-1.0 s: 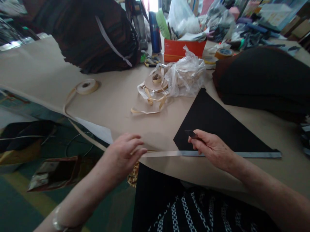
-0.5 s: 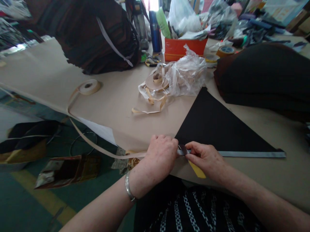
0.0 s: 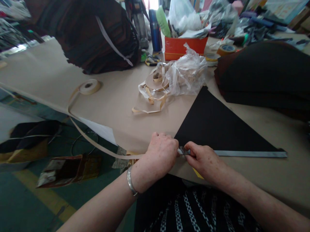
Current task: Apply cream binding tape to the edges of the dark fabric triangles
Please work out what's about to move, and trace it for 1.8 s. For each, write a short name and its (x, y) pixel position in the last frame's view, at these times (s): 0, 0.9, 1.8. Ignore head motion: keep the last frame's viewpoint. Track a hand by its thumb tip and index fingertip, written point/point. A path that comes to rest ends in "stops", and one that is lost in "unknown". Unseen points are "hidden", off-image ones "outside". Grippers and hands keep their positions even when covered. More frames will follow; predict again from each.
dark fabric triangle: (221, 127) (210, 130) (242, 167)
cream binding tape: (136, 157) (184, 147) (215, 157)
yellow-handled knife: (194, 168) (273, 130) hidden
left hand: (176, 149)/(173, 152) (185, 147)/(177, 153) (213, 157)/(205, 166)
right hand: (189, 156)/(185, 155) (262, 132)/(262, 131) (295, 212)/outside

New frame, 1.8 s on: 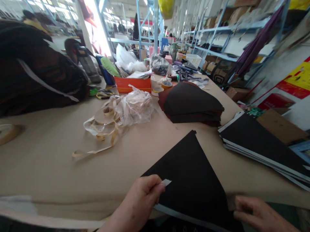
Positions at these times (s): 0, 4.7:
dark fabric triangle: (191, 180) (184, 175)
cream binding tape: (165, 183) (107, 211)
left hand: (164, 184)/(157, 198) outside/(59, 229)
right hand: (230, 205)/(243, 213) (143, 178)/(149, 177)

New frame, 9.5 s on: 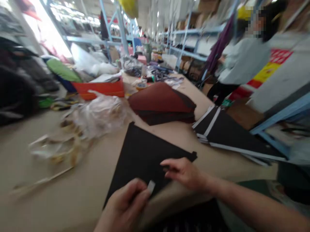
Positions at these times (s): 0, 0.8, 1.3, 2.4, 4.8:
cream binding tape: (151, 188) (163, 189) (165, 178) (164, 182) outside
yellow-handled knife: (167, 169) (176, 167) (201, 149) (183, 153) (186, 150)
left hand: (149, 187)/(144, 201) (157, 202)/(148, 218) (148, 193)/(137, 211) (148, 196)/(138, 214) outside
right hand: (164, 179)/(159, 170) (171, 179)/(174, 179) (196, 155)/(198, 157) (187, 159)/(188, 162) (182, 158)/(185, 156)

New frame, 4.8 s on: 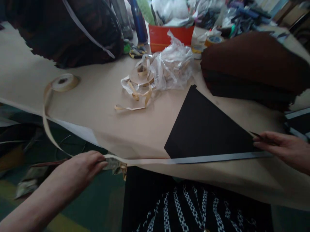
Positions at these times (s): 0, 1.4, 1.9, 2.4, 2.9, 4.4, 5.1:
dark fabric triangle: (206, 129) (206, 129) (206, 129) (206, 129) (206, 129) (207, 134) (216, 151)
cream binding tape: (150, 161) (169, 150) (166, 147) (166, 147) (166, 147) hidden (214, 142)
yellow-handled knife: (261, 137) (197, 141) (193, 141) (185, 157) (184, 158) (260, 144) (238, 134)
left hand: (108, 159)/(103, 165) (164, 152)/(158, 160) (160, 146)/(154, 155) stops
right hand: (252, 143)/(251, 142) (191, 136)/(191, 148) (186, 134)/(183, 140) (181, 150)/(175, 137) (179, 152)/(172, 143) (261, 151)/(252, 150) (239, 141)/(231, 128)

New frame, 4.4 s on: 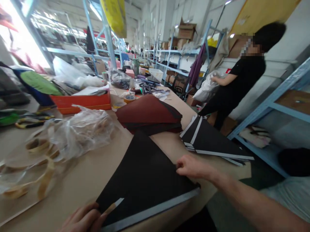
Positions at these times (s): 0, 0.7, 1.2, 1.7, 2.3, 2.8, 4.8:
dark fabric triangle: (145, 180) (158, 194) (154, 201) stops
cream binding tape: hidden (138, 198) (146, 195) (143, 187) (134, 179) (133, 177) hidden
yellow-handled knife: (178, 166) (164, 166) (168, 168) (153, 167) (162, 138) (162, 138) hidden
right hand: (180, 172)/(178, 174) (166, 173)/(160, 163) (161, 181)/(159, 180) (152, 174)/(156, 176) (163, 145)/(162, 146) (162, 144)/(162, 145) unknown

